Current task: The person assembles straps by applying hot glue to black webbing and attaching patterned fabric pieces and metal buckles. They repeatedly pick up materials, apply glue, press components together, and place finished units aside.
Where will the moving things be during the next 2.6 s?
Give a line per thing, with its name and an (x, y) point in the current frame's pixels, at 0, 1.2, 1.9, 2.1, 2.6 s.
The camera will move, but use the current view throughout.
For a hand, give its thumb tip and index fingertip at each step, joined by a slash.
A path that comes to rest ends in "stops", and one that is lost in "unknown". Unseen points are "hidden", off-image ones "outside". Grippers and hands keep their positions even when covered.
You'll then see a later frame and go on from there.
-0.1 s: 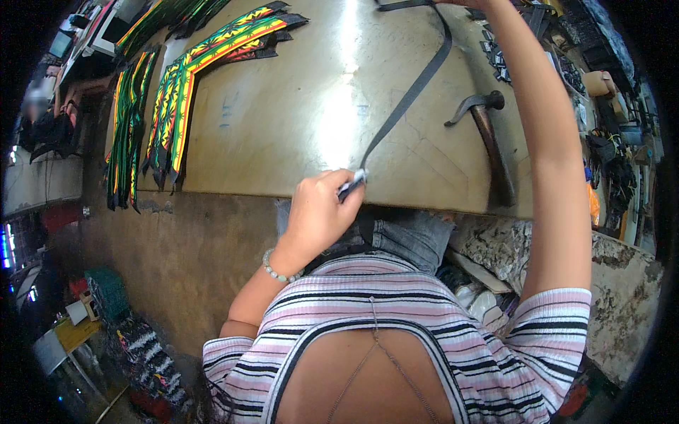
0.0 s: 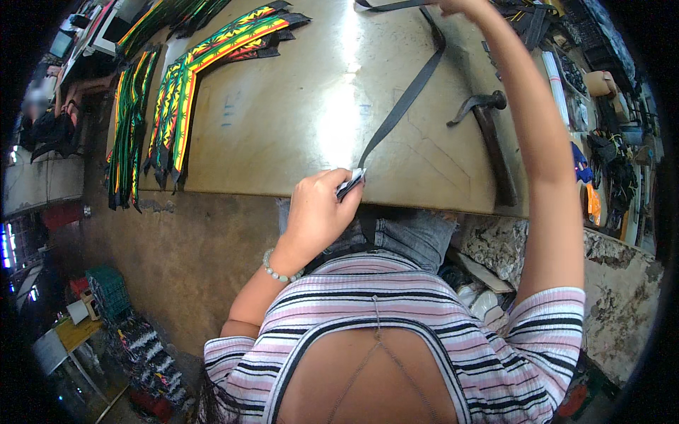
black webbing strap: (410, 94) (375, 102) stops
bunch of small black-and-white fabric labels: (352, 182) (351, 167) (355, 171) stops
blue hot glue gun: (580, 164) (567, 155) (479, 100) (443, 105) (430, 91)
left hand: (358, 184)/(350, 183) (367, 177)/(370, 151) (367, 182)/(369, 156) stops
right hand: outside (540, 124)/(562, 129) (489, 119)/(500, 92) (446, 115)/(456, 90) (433, 102)/(446, 84)

